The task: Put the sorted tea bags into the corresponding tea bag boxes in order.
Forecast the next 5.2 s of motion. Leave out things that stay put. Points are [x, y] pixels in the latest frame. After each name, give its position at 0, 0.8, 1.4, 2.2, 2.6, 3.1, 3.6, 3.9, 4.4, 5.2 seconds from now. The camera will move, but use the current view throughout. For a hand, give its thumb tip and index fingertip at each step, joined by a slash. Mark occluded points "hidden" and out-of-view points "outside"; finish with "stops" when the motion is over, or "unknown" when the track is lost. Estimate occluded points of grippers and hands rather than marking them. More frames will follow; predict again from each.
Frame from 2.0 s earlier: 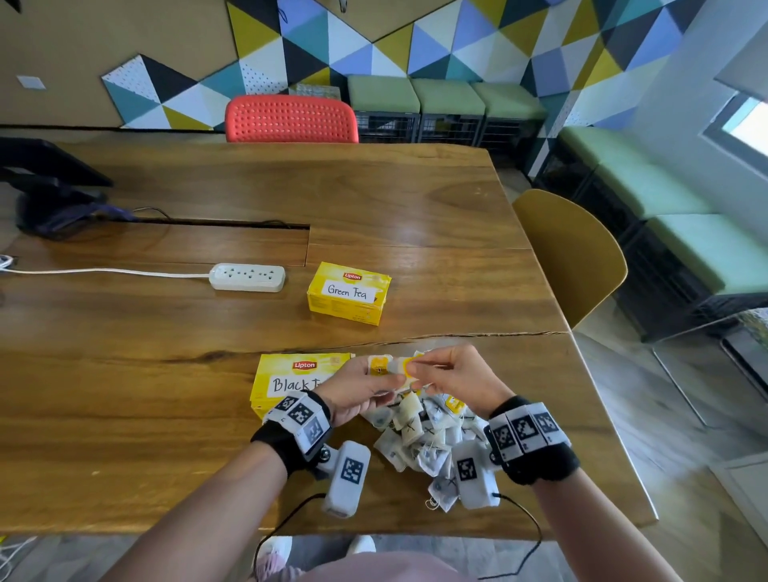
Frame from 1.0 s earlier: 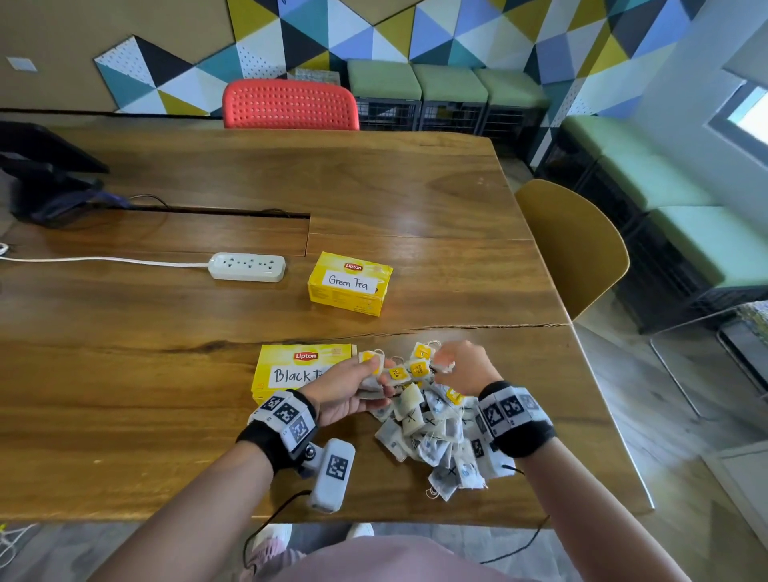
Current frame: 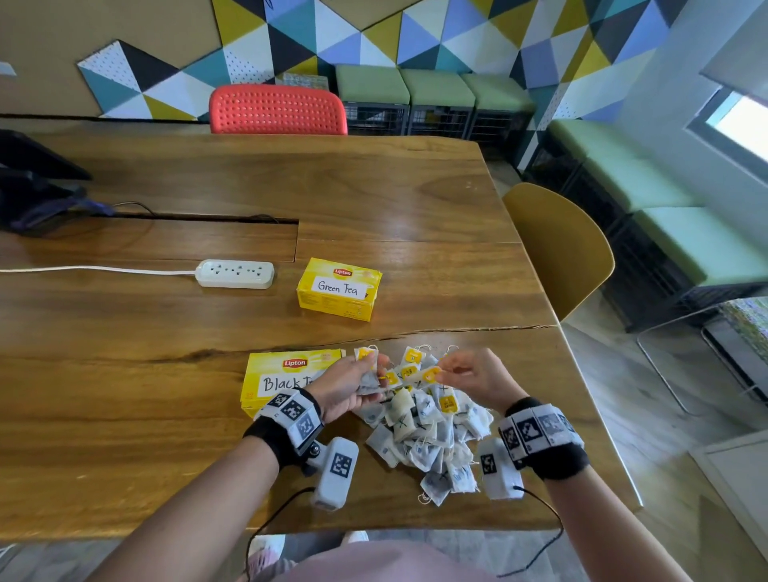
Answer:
yellow Lipton box labeled Black Tea: [292, 380] [292, 380] [292, 380] [292, 380] [292, 380] [292, 380] [293, 381] [278, 371] [283, 360] [279, 359]
small stack of yellow-tagged tea bags: [367, 366] [379, 378] [378, 380] [381, 380] [390, 362] [378, 364] [357, 372] [323, 363] [276, 378] [274, 386]
left hand: [375, 353]/[389, 363] [392, 364]/[400, 365] [379, 358]/[392, 365] [391, 356]/[402, 372] [379, 339]/[392, 341] [373, 336]/[385, 331] [287, 397]/[302, 345] [275, 342]/[284, 333] [273, 326]/[288, 321] [257, 329]/[253, 301]
right hand: [433, 376]/[436, 373] [439, 358]/[438, 358] [443, 376]/[439, 375] [396, 352]/[404, 331] [395, 352]/[374, 364] [381, 368]/[380, 374] [364, 374]/[355, 373] [330, 363]/[323, 368] [287, 369]/[288, 386] [315, 351]/[314, 346]

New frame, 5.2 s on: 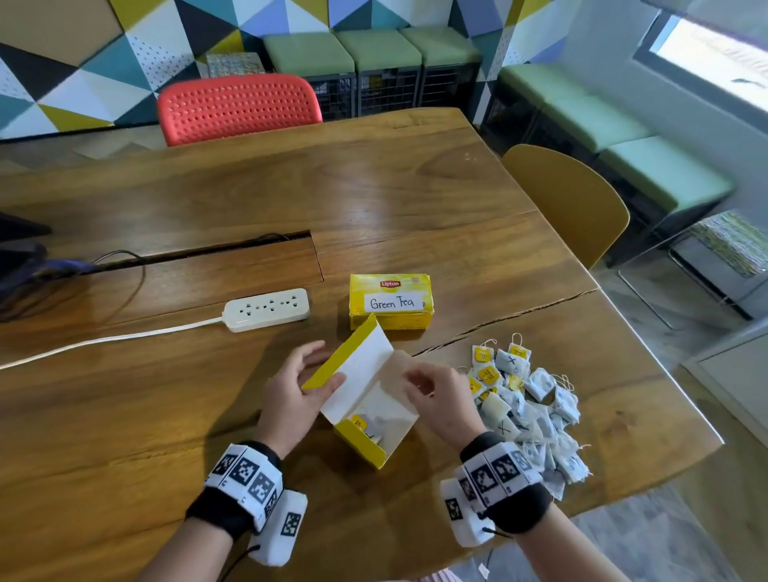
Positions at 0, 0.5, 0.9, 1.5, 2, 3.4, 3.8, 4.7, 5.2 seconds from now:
yellow Lipton box labeled Black Tea: [372, 402] [383, 405] [390, 408] [390, 408] [390, 408] [390, 408] [390, 408] [390, 412] [390, 402]
small stack of yellow-tagged tea bags: hidden hidden [468, 391] [458, 390] [506, 398] [509, 402] [510, 410] [393, 420] [373, 434]
left hand: [341, 377]/[326, 346] [322, 365]/[314, 347] [346, 381]/[331, 343] [463, 450]/[474, 437] [497, 402]/[476, 377] [491, 406]/[495, 399] [498, 399]/[496, 394] [381, 427]/[330, 412] [354, 433]/[325, 421]
right hand: [406, 382]/[401, 376] [439, 398]/[435, 384] [499, 392]/[494, 376] [470, 397]/[453, 384] [503, 418]/[503, 418] [517, 381]/[522, 380] [522, 400]/[524, 410] [393, 416]/[404, 412] [379, 425]/[389, 417]

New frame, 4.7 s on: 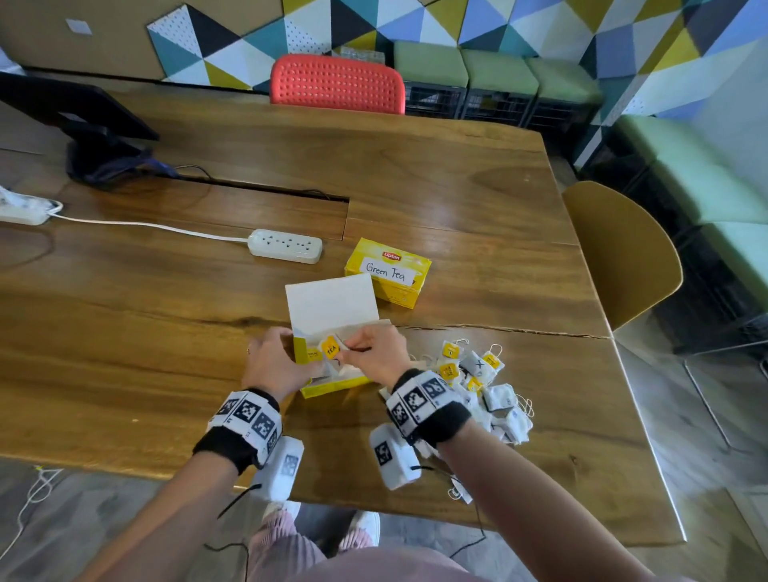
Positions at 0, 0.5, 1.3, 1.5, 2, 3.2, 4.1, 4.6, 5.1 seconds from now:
small stack of yellow-tagged tea bags: [331, 352] [317, 366] stops
small stack of yellow-tagged tea bags: hidden hidden hidden [434, 403] [416, 396] [377, 407] [372, 393] [365, 402] [347, 344]
left hand: [326, 362]/[292, 335] [304, 359]/[287, 343] [303, 383]/[306, 384] [314, 419]/[317, 410] [335, 423]/[341, 415] [371, 406]/[380, 411] [371, 403]/[373, 400] [366, 408]/[351, 384] [305, 342]/[293, 337]
right hand: [336, 353]/[346, 352] [328, 363]/[341, 362] [427, 368]/[426, 355] [429, 427]/[428, 385] [419, 402]/[427, 406] [396, 371]/[405, 371] [382, 397]/[385, 378] [370, 399]/[369, 381] [351, 336]/[355, 338]

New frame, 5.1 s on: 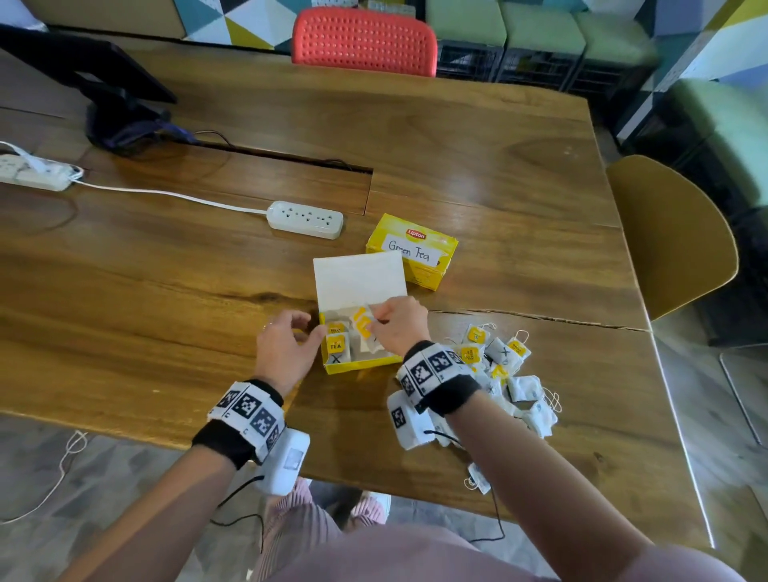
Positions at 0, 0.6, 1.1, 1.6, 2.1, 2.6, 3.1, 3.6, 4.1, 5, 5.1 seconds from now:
small stack of yellow-tagged tea bags: hidden hidden [459, 348] [464, 343] [408, 385] [385, 396] [367, 385] [360, 394] [369, 371] [390, 377] [386, 368]
left hand: [323, 322]/[310, 317] [323, 333]/[324, 332] [311, 394]/[316, 382] [319, 404]/[321, 389] [397, 400]/[386, 396] [390, 397]/[378, 397] [367, 363]/[368, 372] [361, 369]/[371, 357] [399, 365]/[397, 362] [391, 348]/[410, 352] [397, 372]/[410, 359]
right hand: [371, 318]/[374, 320] [375, 324]/[379, 324] [452, 353]/[447, 335] [450, 353]/[455, 351] [405, 383]/[411, 383] [389, 385]/[394, 389] [407, 389]/[411, 372] [408, 376]/[416, 368] [403, 363]/[397, 372] [392, 361]/[397, 357] [392, 360]/[396, 356]

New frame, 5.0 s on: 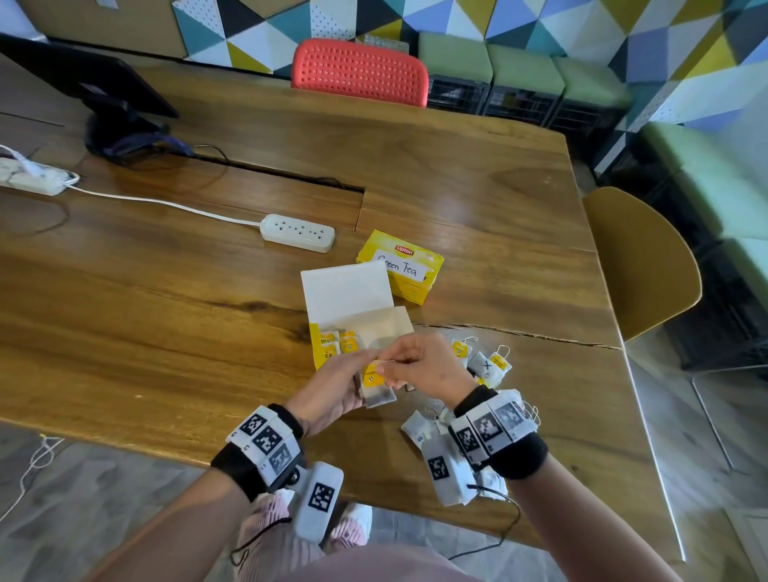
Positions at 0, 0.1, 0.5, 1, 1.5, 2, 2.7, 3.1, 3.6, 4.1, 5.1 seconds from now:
small stack of yellow-tagged tea bags: [376, 384] [372, 376] [361, 370] [353, 373] [358, 357] [369, 364] [380, 318] [356, 341] [355, 347] [361, 349] [361, 349]
small stack of yellow-tagged tea bags: hidden hidden hidden hidden hidden hidden hidden hidden hidden [445, 371] [441, 399]
left hand: [377, 355]/[396, 360] [383, 379]/[396, 367] [364, 379]/[381, 351] [356, 379]/[372, 353] [364, 374]/[384, 350] [372, 358]/[386, 350] [325, 323]/[330, 310] [319, 344]/[316, 337] [311, 346]/[316, 342] [299, 393]/[304, 380] [424, 427]/[418, 382]
right hand: [378, 368]/[383, 365] [378, 367]/[382, 363] [419, 373]/[428, 367] [412, 372]/[417, 377] [391, 370]/[383, 363] [373, 371]/[385, 362] [380, 323]/[387, 315] [371, 340]/[376, 349] [374, 340]/[375, 337] [427, 383]/[441, 358] [444, 382]/[433, 388]

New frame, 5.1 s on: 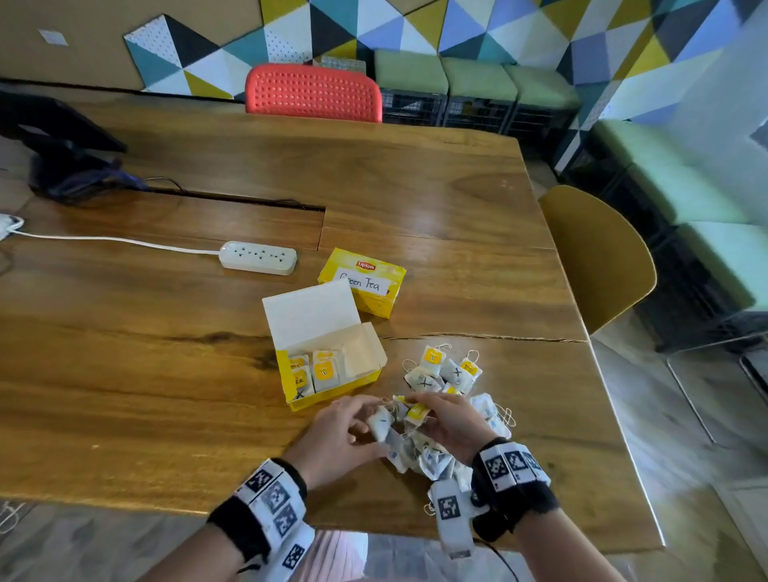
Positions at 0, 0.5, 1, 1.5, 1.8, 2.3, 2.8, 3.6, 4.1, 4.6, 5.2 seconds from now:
small stack of yellow-tagged tea bags: [410, 413] [397, 397] [398, 377] [391, 367] [386, 360] [352, 343] [337, 356] [353, 354] stops
tea bag marked X with yellow tag: hidden hidden [368, 426] [368, 426] [368, 426] [368, 426] [368, 426] [368, 426] [372, 428] [374, 407] [374, 413]
white tea bag with yellow tag: hidden hidden [392, 446] [392, 446] [392, 446] [392, 446] [392, 446] [392, 446] [400, 416] [417, 406] [401, 397]
left hand: [393, 444]/[385, 398] [414, 411]/[403, 389] [386, 373]/[392, 363] [386, 359]/[393, 357] [380, 356]/[373, 335] [308, 345]/[294, 328] [305, 378]/[282, 351] [294, 400]/[299, 406] [369, 445]/[384, 414] [364, 401]/[368, 387] [372, 393]/[381, 402]
right hand: [412, 396]/[402, 402] [407, 394]/[398, 392] [418, 396]/[422, 379] [394, 378]/[395, 370] [395, 369]/[400, 367] [362, 339]/[366, 351] [351, 341]/[346, 344] [382, 455]/[388, 424] [387, 429]/[399, 417] [415, 394]/[418, 398] [409, 406]/[409, 400]

